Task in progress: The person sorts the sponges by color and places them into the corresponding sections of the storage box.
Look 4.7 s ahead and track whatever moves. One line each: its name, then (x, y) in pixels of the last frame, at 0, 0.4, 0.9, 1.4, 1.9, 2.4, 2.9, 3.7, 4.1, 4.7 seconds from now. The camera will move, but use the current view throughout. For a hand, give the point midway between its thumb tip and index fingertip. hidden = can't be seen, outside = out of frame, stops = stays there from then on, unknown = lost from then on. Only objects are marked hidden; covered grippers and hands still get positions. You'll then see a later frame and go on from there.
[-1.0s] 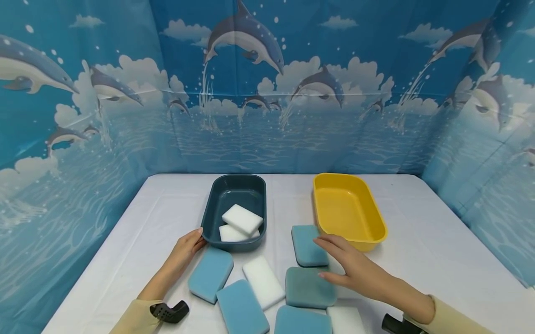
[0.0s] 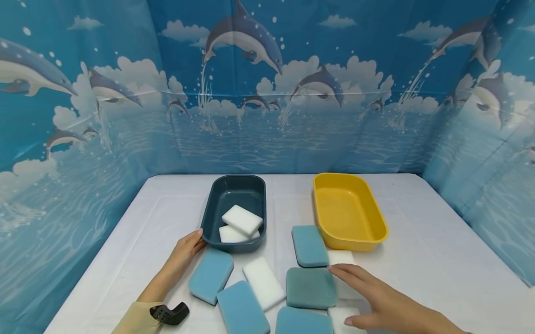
white sponge: (343, 321) (343, 321) (343, 321) (343, 321) (346, 329) (349, 328) (354, 326) (335, 285) (310, 264) (291, 246)
right hand: (343, 291) (348, 305) (346, 312) (344, 324) outside outside (354, 331) (330, 286) (310, 266) (292, 247)

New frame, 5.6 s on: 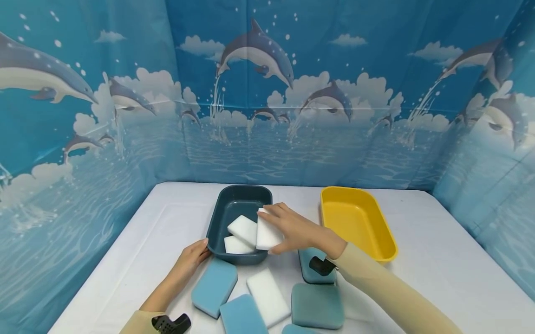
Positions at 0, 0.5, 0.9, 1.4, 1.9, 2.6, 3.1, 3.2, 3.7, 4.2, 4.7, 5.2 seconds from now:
white sponge: (269, 230) (261, 227) (258, 226) (257, 225) (257, 220) stops
right hand: (272, 233) (263, 229) (260, 228) (259, 225) (263, 218) (271, 220) (287, 225) (290, 227) (300, 235) (306, 244) (317, 253) (328, 270)

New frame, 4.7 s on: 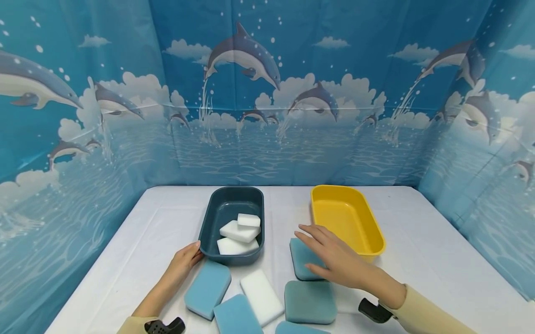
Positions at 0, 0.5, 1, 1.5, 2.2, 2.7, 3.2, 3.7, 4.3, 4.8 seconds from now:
white sponge: (348, 297) (348, 297) (348, 297) (348, 297) (348, 297) (350, 294) (353, 296) (353, 295) (351, 293) (343, 286)
right hand: (307, 250) (318, 265) (328, 272) (334, 283) (338, 289) (339, 292) (344, 294) (345, 295) (342, 294) (336, 288)

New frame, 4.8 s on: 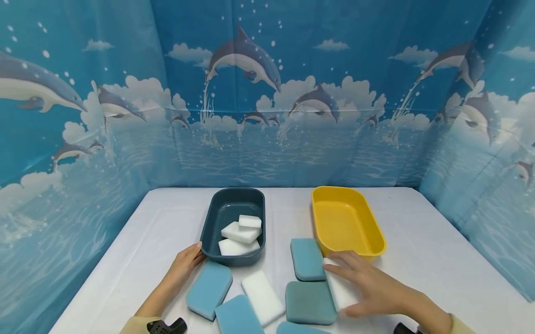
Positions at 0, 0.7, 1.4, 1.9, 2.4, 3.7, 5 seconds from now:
white sponge: (343, 286) (325, 274) (309, 263) (301, 255) (293, 250) (262, 248) (251, 224)
right hand: (336, 288) (320, 277) (306, 265) (297, 258) (289, 254) (260, 252) (257, 234)

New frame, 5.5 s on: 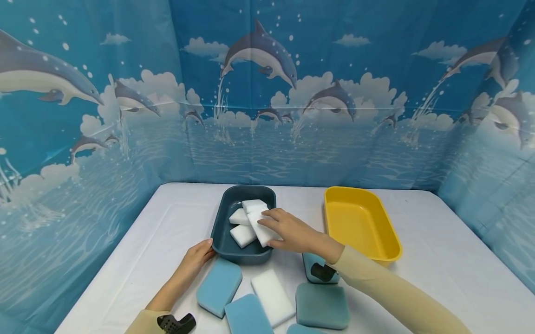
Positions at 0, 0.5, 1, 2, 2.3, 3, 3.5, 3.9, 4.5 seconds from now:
right hand: (270, 233) (271, 232) (280, 233) (291, 254) (292, 260) (286, 280) (280, 295) (279, 302) (277, 302)

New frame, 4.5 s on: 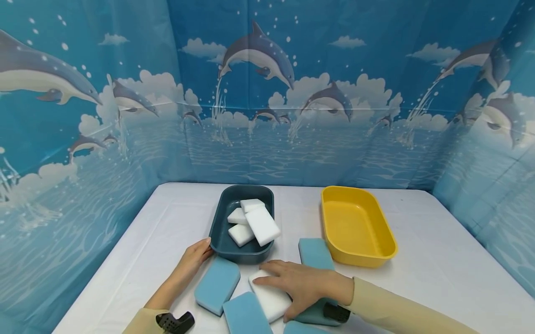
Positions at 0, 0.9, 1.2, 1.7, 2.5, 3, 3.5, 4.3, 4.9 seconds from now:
white sponge: (271, 295) (276, 289) (281, 281) (285, 263) (266, 248) (257, 241) (248, 235) (235, 223) (237, 223)
right hand: (275, 300) (279, 293) (285, 286) (289, 267) (271, 252) (262, 245) (254, 241) (259, 235) (267, 238)

